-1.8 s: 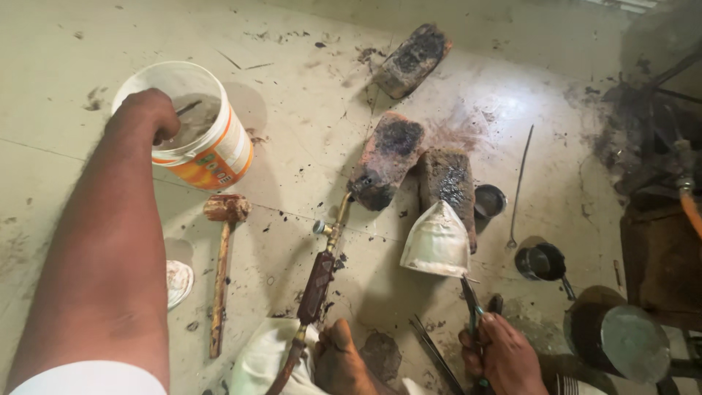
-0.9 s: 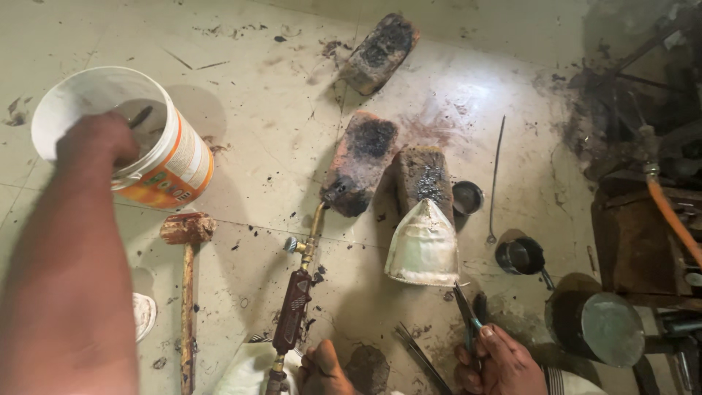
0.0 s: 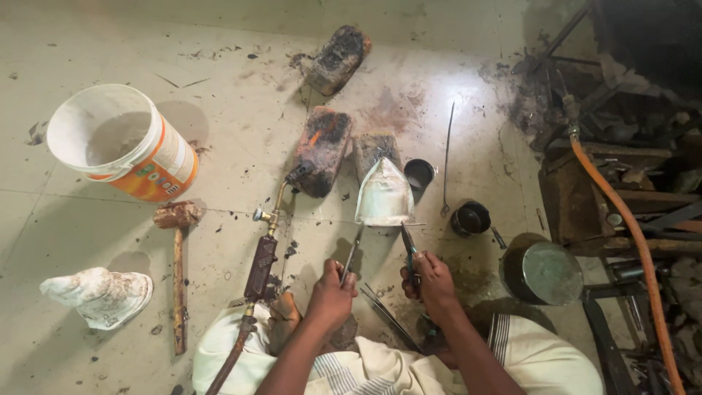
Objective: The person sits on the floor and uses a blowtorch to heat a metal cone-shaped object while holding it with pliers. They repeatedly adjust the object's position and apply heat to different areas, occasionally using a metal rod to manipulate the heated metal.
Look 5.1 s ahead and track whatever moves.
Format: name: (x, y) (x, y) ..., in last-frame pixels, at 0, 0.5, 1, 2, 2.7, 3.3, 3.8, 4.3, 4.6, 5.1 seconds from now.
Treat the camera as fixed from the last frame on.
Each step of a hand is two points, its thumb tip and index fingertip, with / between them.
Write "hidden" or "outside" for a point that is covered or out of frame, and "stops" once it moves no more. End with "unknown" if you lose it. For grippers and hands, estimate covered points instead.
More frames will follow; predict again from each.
teal-handled pliers: (410, 252) (413, 251) (417, 250) (415, 253) (404, 251) (407, 250) (423, 236) stops
dark metal tongs: (351, 258) (365, 257) (368, 248) (374, 249) (374, 248) (369, 247) stops
left hand: (352, 273)/(346, 270) (366, 267)/(365, 269) (376, 258)/(373, 273) (383, 255)/(376, 269) (382, 260)/(382, 272) (378, 256)/(382, 271) (376, 252)/(382, 265) stops
right hand: (417, 254)/(413, 264) (420, 253)/(415, 265) (426, 251)/(420, 262) (419, 257)/(413, 266) (404, 257)/(402, 268) (412, 259)/(402, 265) (432, 242)/(424, 248) (428, 235)/(423, 245) stops

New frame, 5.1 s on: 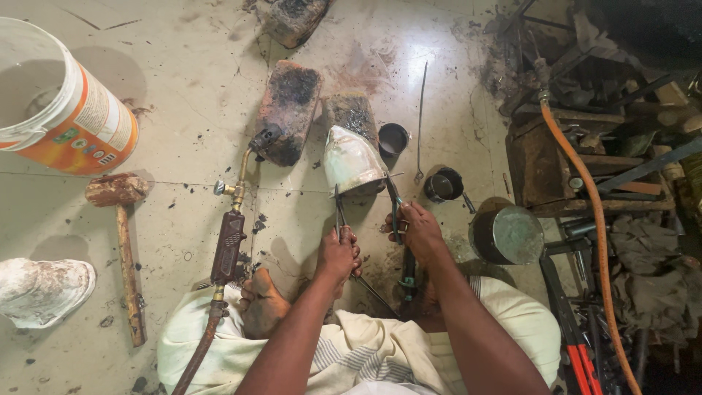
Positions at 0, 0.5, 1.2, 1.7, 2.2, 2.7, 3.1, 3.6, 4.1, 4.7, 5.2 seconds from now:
silver metal cone: (352, 161) (353, 161) (352, 160) (351, 160) (353, 160) (349, 154) (347, 143) (302, 138) (339, 153) (342, 157) (351, 158)
teal-handled pliers: (395, 203) (384, 213) (381, 205) (382, 206) (382, 206) (385, 212) (382, 251) (383, 255) (389, 264) stops
dark metal tongs: (339, 216) (338, 216) (338, 217) (357, 224) (362, 213) (357, 214) (352, 224) (321, 228) (340, 238) (341, 241) (346, 237)
long metal tweezers: (377, 297) (377, 297) (377, 297) (377, 297) (377, 297) (377, 297) (377, 297) (428, 252) (476, 209) (450, 203) (490, 207)
left hand: (351, 221)/(356, 232) (351, 219)/(356, 230) (351, 221)/(356, 233) (361, 233)/(363, 241) (371, 218)/(364, 228) (365, 226)/(357, 235) (350, 243)/(349, 239) (329, 246)/(322, 248) (343, 256)/(334, 256) (344, 259)/(336, 259) (344, 259)/(340, 258)
right hand: (403, 202)/(396, 211) (397, 219)/(386, 226) (387, 207)/(385, 222) (387, 206)/(384, 222) (386, 207)/(386, 223) (394, 220)/(385, 229) (382, 274)/(391, 264) (369, 277)/(369, 270) (477, 214)/(475, 205) (453, 201)/(451, 201) (487, 213)/(486, 203)

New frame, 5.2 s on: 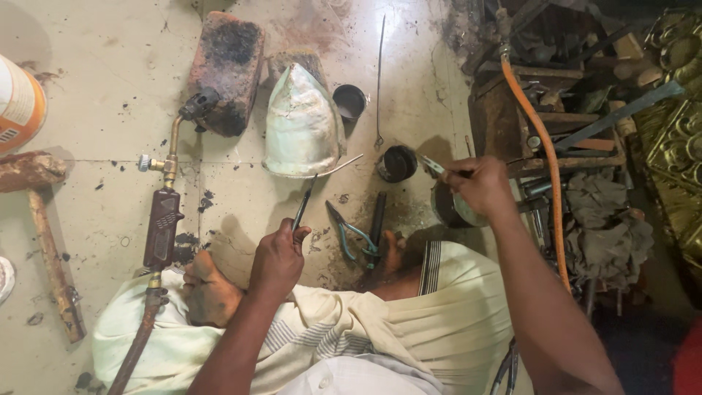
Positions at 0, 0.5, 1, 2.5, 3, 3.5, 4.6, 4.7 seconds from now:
silver metal cone: (302, 124) (301, 125) (310, 128) (314, 123) (263, 83) (217, 87) (252, 89) (259, 93)
dark metal tongs: (302, 208) (301, 207) (306, 208) (317, 198) (278, 183) (245, 181) (268, 185) (271, 185)
long metal tweezers: (441, 170) (410, 164) (436, 168) (255, 230) (307, 230) (294, 198) (270, 206) (228, 201)
left hand: (301, 232)/(297, 231) (301, 229)/(295, 230) (306, 228)/(300, 230) (306, 224)/(307, 222) (280, 204)/(279, 204) (256, 201)/(252, 206) (274, 205)/(263, 212) (276, 207)/(266, 211)
right hand: (447, 177)/(445, 167) (412, 166)/(410, 163) (441, 170)/(440, 160) (380, 191)/(366, 174) (362, 219)/(358, 210) (329, 203)/(328, 197) (369, 198)/(361, 183) (369, 182)/(359, 168)

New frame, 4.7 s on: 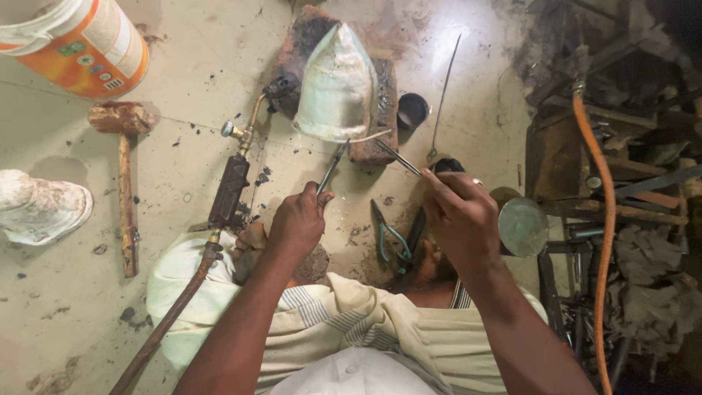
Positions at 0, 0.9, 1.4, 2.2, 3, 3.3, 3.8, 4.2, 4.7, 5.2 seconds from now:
silver metal cone: (337, 88) (343, 88) (343, 89) (346, 91) (357, 94) (362, 95) (363, 94) (362, 96) (363, 97) (348, 87)
dark metal tongs: (328, 176) (336, 174) (333, 176) (330, 180) (340, 180) (345, 179) (347, 178) (347, 178) (348, 180) (335, 173)
long metal tweezers: (403, 161) (374, 156) (437, 140) (473, 187) (402, 161) (385, 152) (384, 150) (383, 148) (379, 150) (374, 240)
left hand: (329, 196)/(317, 199) (332, 199)/(321, 193) (330, 198)/(320, 196) (329, 201)/(319, 201) (335, 202)/(328, 193) (334, 204)/(332, 195) (332, 204)/(334, 198) (332, 204)/(334, 199) (334, 203)/(334, 198) (332, 197)/(330, 194)
right hand: (429, 189)/(423, 173) (396, 179)/(392, 165) (453, 166)/(454, 150) (481, 197)/(480, 199) (436, 182)/(426, 170) (417, 172)/(403, 156) (417, 170)/(402, 152) (417, 168)/(400, 150) (405, 160)/(393, 149) (388, 255)/(387, 241)

